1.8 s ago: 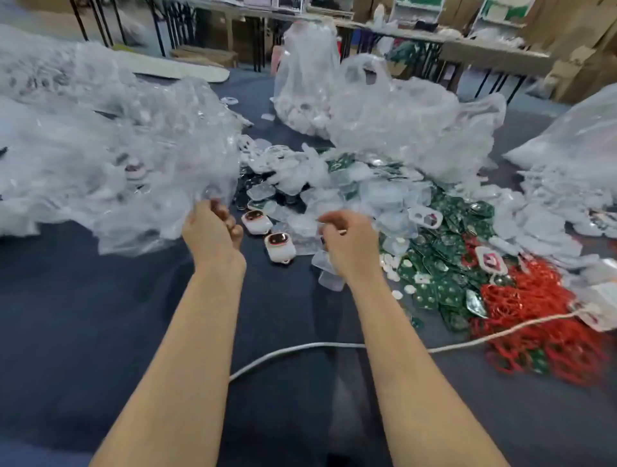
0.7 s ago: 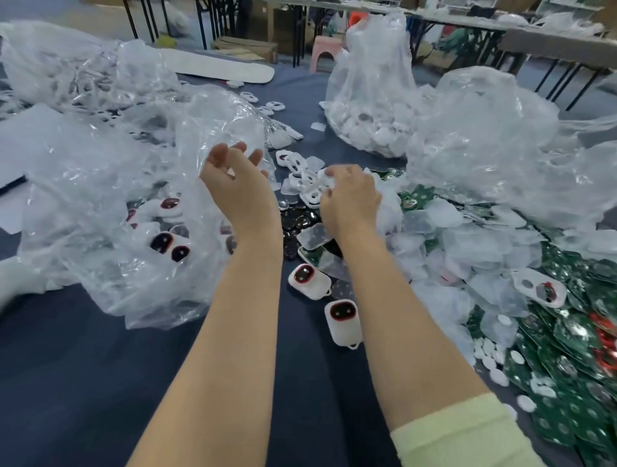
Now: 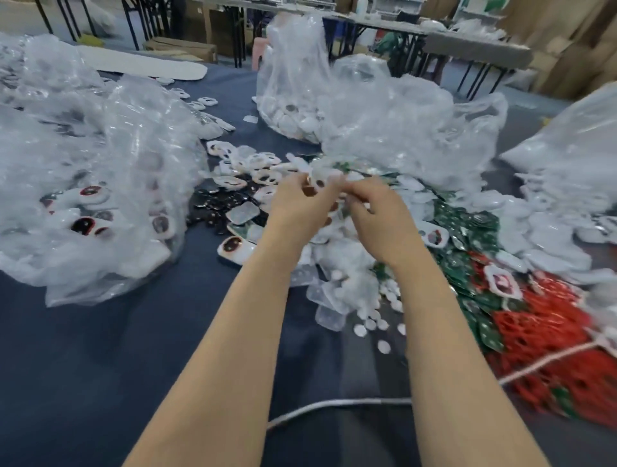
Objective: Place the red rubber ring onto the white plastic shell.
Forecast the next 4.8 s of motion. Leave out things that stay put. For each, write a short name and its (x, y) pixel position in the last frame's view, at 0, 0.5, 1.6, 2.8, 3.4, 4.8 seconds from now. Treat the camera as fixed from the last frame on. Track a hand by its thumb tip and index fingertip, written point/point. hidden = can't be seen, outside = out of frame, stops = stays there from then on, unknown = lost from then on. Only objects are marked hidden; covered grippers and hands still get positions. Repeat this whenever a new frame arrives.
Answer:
white plastic shell: (324, 181) (366, 229) (397, 241) (364, 235) (363, 236) (360, 224)
left hand: (335, 173)/(333, 188) (367, 227)/(371, 230) (396, 238)/(387, 234) (363, 231)/(368, 225) (362, 234)/(367, 228) (354, 227)/(363, 226)
right hand: (349, 195)/(328, 185) (464, 265)/(469, 254) (489, 251)/(491, 242) (371, 224)/(381, 227) (369, 228)/(376, 234) (373, 226)/(379, 232)

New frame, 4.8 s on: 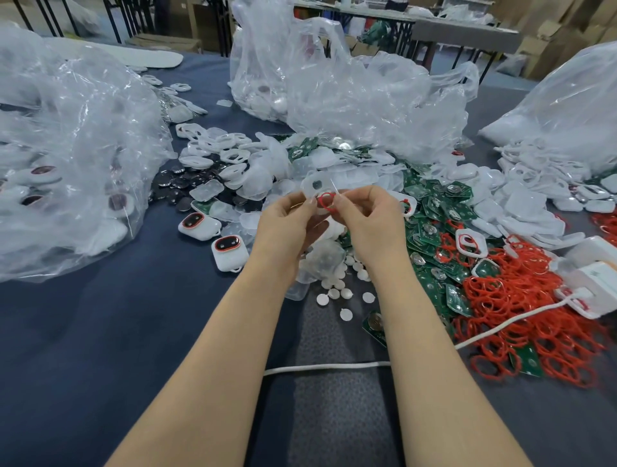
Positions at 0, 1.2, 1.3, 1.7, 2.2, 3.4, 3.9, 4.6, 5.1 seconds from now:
white plastic shell: (320, 193) (330, 199) (328, 200) (333, 201) (331, 198) (320, 197) (326, 201) (322, 209) (324, 206)
red rubber ring: (327, 200) (331, 204) (329, 207) (333, 207) (331, 205) (322, 208) (330, 210) (325, 214) (329, 216)
left hand: (314, 196)/(322, 195) (335, 199)/(338, 192) (331, 202)/(337, 194) (332, 205)/(339, 193) (321, 202)/(333, 194) (310, 195)/(319, 194) (331, 209)/(328, 202) (312, 202)/(320, 205) (329, 204)/(326, 206)
right hand: (334, 195)/(340, 200) (338, 200)/(342, 204) (335, 201)/(339, 205) (339, 203)/(336, 199) (337, 200)/(341, 196) (330, 201)/(333, 203) (338, 205)/(339, 212) stops

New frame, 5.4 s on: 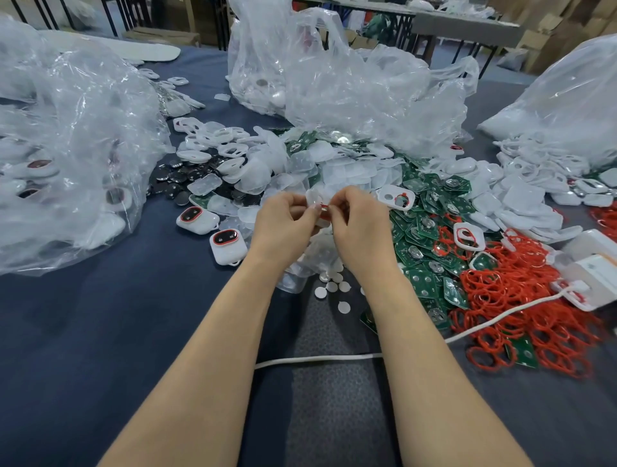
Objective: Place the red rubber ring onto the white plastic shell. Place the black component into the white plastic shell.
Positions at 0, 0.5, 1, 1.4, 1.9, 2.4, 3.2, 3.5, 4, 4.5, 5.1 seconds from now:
white plastic shell: (318, 201) (324, 193) (320, 193) (332, 190) (323, 212) (296, 181) (212, 183) (276, 187) (316, 203) (325, 200) (325, 200)
red rubber ring: (324, 209) (327, 201) (322, 202) (328, 198) (322, 207) (296, 178) (210, 179) (275, 182) (316, 198) hidden hidden
black oval component: hidden hidden hidden hidden hidden hidden hidden (313, 167) (349, 186) (328, 195) (326, 195)
left hand: (319, 203)/(322, 205) (324, 200)/(322, 191) (312, 197)/(320, 192) (330, 204)/(331, 188) (311, 208)/(315, 197) (305, 176)/(308, 182) (210, 182)/(213, 170) (274, 183)/(271, 177) (309, 201)/(313, 188) (323, 205)/(330, 187) (324, 202)/(329, 186)
right hand: (334, 202)/(330, 205) (334, 195)/(329, 194) (330, 195)/(322, 199) (331, 187)/(335, 203) (326, 183)/(322, 167) (306, 184)/(306, 185) (251, 184)/(251, 194) (316, 172)/(310, 168) (351, 194)/(358, 181) (337, 198)/(334, 191) (337, 190)/(334, 187)

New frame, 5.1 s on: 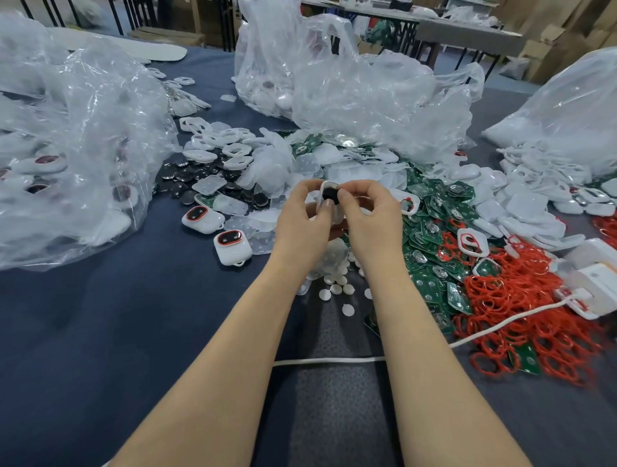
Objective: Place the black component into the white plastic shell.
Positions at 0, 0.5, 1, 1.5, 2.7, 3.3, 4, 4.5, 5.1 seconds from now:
white plastic shell: (330, 200) (319, 195) (321, 195) (333, 200) (301, 193) (312, 197) (323, 202) (320, 196) (329, 195)
black oval component: (331, 195) (349, 186) (340, 186) (335, 194) (300, 186) (310, 191) (321, 196) (318, 190) (329, 190)
small white round button: hidden hidden hidden hidden hidden (349, 206) (347, 203) (337, 201) (332, 203)
left hand: (329, 202)/(334, 186) (314, 198)/(314, 185) (316, 201)/(316, 189) (328, 201)/(336, 190) (295, 186)/(301, 185) (307, 191)/(305, 184) (320, 192)/(317, 191) (319, 195)/(316, 188) (322, 195)/(325, 189)
right hand: (342, 190)/(339, 188) (354, 190)/(343, 168) (341, 188)/(341, 177) (346, 192)/(341, 186) (346, 262)/(349, 263) (350, 204)/(345, 203) (348, 201)/(349, 192) (338, 199)/(338, 197) (335, 200)/(342, 200)

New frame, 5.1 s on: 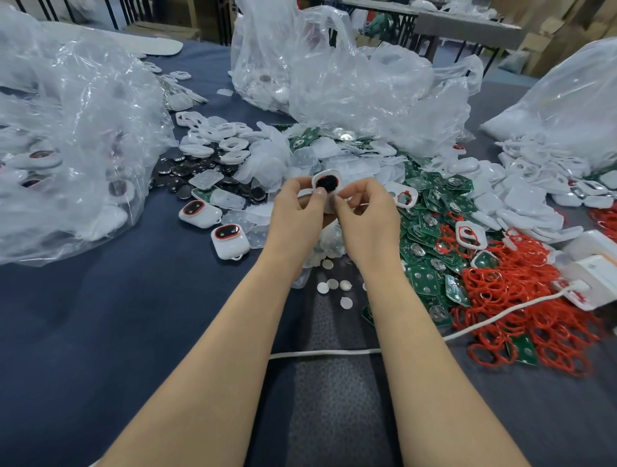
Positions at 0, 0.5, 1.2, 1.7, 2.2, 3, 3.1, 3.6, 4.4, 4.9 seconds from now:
white plastic shell: (327, 189) (332, 189) (296, 185) (301, 187) (304, 188) (323, 195) (324, 195) (332, 196) stops
black oval component: (327, 183) (331, 182) (295, 179) (300, 182) (303, 182) (321, 189) (323, 189) (330, 191) stops
translucent plastic cover: hidden hidden hidden hidden hidden (363, 200) (360, 200) (362, 194) (360, 190) (333, 197)
left hand: (320, 189)/(322, 182) (332, 193)/(330, 182) (296, 185)/(288, 169) (301, 190)/(295, 175) (298, 195)/(297, 174) (304, 177)/(322, 182) (311, 183)/(321, 180) (331, 199)/(324, 181) (331, 198)/(327, 184) (310, 189)/(321, 186)
right hand: (332, 194)/(339, 193) (334, 196)/(345, 193) (350, 229)/(357, 218) (333, 231)/(338, 222) (333, 238)/(341, 223) (368, 190)/(379, 167) (372, 190)/(369, 177) (366, 191)/(371, 189) (364, 194)/(372, 185) (343, 191)/(343, 196)

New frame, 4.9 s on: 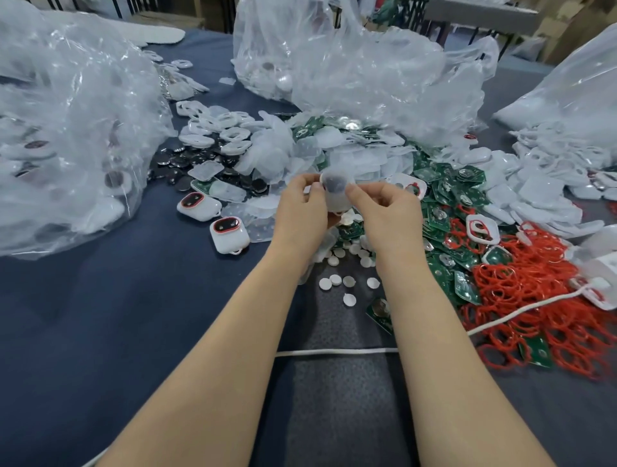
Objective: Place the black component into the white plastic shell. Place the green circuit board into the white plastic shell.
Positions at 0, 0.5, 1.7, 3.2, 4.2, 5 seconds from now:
white plastic shell: (335, 190) (334, 189) (333, 189) (335, 188) (334, 191) (321, 194)
black oval component: (335, 183) (333, 182) (331, 181) (334, 181) (333, 185) (320, 186)
translucent plastic cover: (337, 189) (335, 189) (334, 189) (336, 188) (334, 190) (321, 193)
left hand: (314, 181)/(325, 178) (320, 177)/(325, 176) (313, 182)/(323, 176) (318, 179)/(327, 175) (341, 186)/(337, 177) (326, 183)/(327, 176)
right hand: (347, 183)/(348, 188) (341, 188)/(344, 194) (353, 183)/(354, 186) (347, 189)/(354, 190) (344, 186)/(350, 183) (392, 218)/(403, 201)

